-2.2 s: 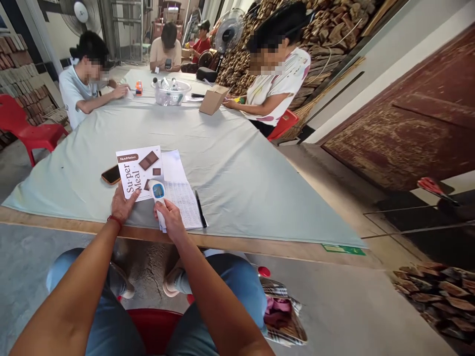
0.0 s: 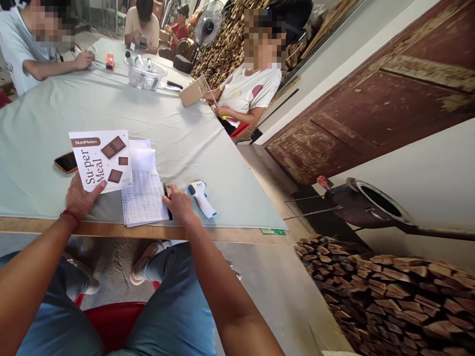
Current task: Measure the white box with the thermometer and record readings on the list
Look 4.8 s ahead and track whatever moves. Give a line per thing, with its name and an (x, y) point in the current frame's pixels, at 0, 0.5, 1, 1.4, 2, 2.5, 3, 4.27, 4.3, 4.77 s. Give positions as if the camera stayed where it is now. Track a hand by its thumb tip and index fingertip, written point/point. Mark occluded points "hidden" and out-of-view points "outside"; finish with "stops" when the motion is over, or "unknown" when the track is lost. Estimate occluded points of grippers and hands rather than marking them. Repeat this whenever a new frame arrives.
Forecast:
white Super Meal box: (102, 160) (102, 161) (109, 150) (152, 171) (142, 168) stops
black pen: (167, 201) (208, 218) (182, 223) (187, 218) (193, 215) (196, 219) (193, 220) stops
left hand: (104, 183)/(90, 170) (107, 185)/(92, 170) (117, 178)/(100, 165) (146, 197)/(130, 178) (157, 228)/(158, 219) (162, 232)/(163, 221) stops
right hand: (164, 197)/(165, 187) (197, 200)/(188, 199) (168, 214)/(164, 210) (171, 213)/(167, 207) (174, 211)/(169, 209) (175, 215)/(174, 217) stops

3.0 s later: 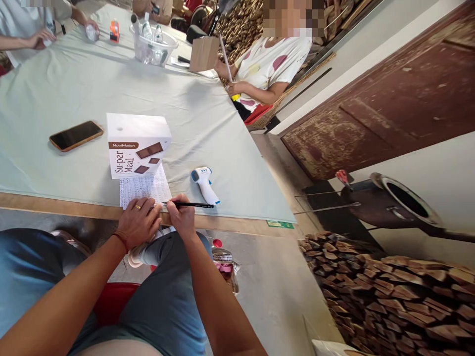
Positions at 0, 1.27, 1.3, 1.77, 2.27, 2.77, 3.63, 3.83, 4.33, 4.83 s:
white Super Meal box: (137, 146) (137, 146) (137, 146) (137, 146) (137, 146) (137, 146) (128, 142) (126, 141) (125, 139) (126, 144)
white and blue infrared thermometer: (205, 186) (205, 186) (205, 186) (205, 186) (205, 186) (205, 186) (199, 177) (198, 172) (141, 183) (135, 182)
black pen: (189, 205) (187, 203) (187, 203) (189, 204) (188, 202) (189, 203) (171, 171) stops
right hand: (170, 201)/(170, 205) (170, 201)/(171, 205) (170, 201)/(171, 205) (170, 201)/(171, 205) (171, 201)/(172, 205) (172, 201)/(173, 205) (199, 188)/(208, 180) (194, 182)/(195, 179) (127, 195)/(137, 187) (125, 192)/(125, 186)

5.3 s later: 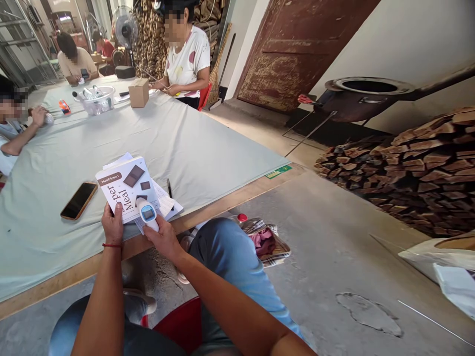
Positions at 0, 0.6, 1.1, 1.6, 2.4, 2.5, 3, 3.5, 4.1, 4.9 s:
white Super Meal box: (125, 188) (119, 188) (92, 187) (100, 198) stops
white and blue infrared thermometer: (148, 215) (161, 207) (192, 184) (211, 192) stops
black pen: (169, 189) (169, 189) (169, 189) (170, 196) (193, 202) (194, 205) (202, 202) (197, 205) stops
left hand: (119, 202)/(119, 201) (116, 204)/(111, 203) (103, 206)/(78, 207) (164, 225)/(162, 214) (185, 229)/(180, 218) stops
right hand: (144, 227)/(144, 225) (156, 220)/(154, 213) (190, 195)/(195, 184) (176, 198)/(167, 196) (187, 199)/(183, 199) (184, 202)/(183, 203) (185, 207)/(185, 208) (183, 210)/(185, 213) stops

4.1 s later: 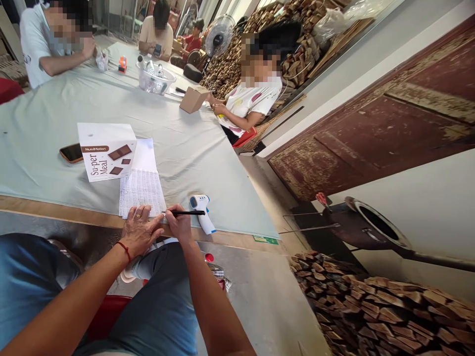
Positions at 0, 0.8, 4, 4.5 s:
white and blue infrared thermometer: (202, 213) (202, 213) (131, 184) (121, 183)
black pen: (185, 213) (185, 212) (172, 191) (172, 191)
right hand: (168, 211)/(168, 215) (169, 211)/(169, 215) (127, 194)/(128, 197) (115, 187)/(115, 194)

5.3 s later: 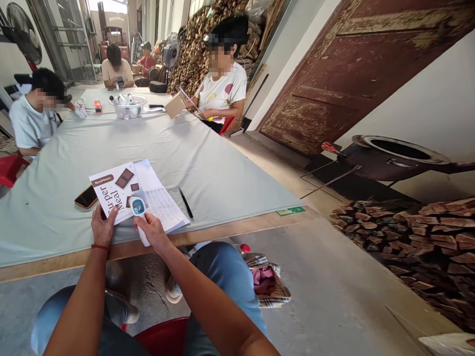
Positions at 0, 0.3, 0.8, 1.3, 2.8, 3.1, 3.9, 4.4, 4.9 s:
white and blue infrared thermometer: (139, 214) (154, 214) (194, 196) (220, 206) stops
black pen: (186, 203) (186, 203) (186, 203) (186, 203) (209, 222) stops
left hand: (115, 207)/(111, 205) (114, 208)/(103, 203) (114, 210)/(90, 201) (177, 236)/(176, 229) (189, 249)/(184, 230) stops
right hand: (134, 217)/(136, 224) (149, 218)/(152, 228) (190, 206)/(193, 201) (194, 205)/(196, 198) (192, 223)/(192, 225) stops

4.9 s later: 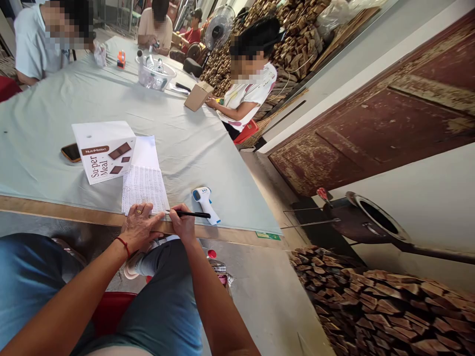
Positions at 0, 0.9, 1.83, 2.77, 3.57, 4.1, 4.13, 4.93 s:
white and blue infrared thermometer: (206, 204) (206, 204) (206, 204) (182, 187) (120, 186) (121, 187) (120, 186) (156, 193)
black pen: (189, 214) (191, 213) (181, 203) (165, 184) stops
left hand: (160, 233)/(163, 214) (160, 233)/(163, 215) (158, 232)/(162, 215) (99, 171)/(83, 158) (88, 167)/(89, 164) stops
right hand: (172, 210)/(172, 214) (173, 211)/(173, 214) (179, 196)/(175, 192) (173, 193)/(174, 195) (114, 192)/(117, 200) (114, 193)/(116, 200) (113, 192)/(116, 200) (146, 199)/(143, 200)

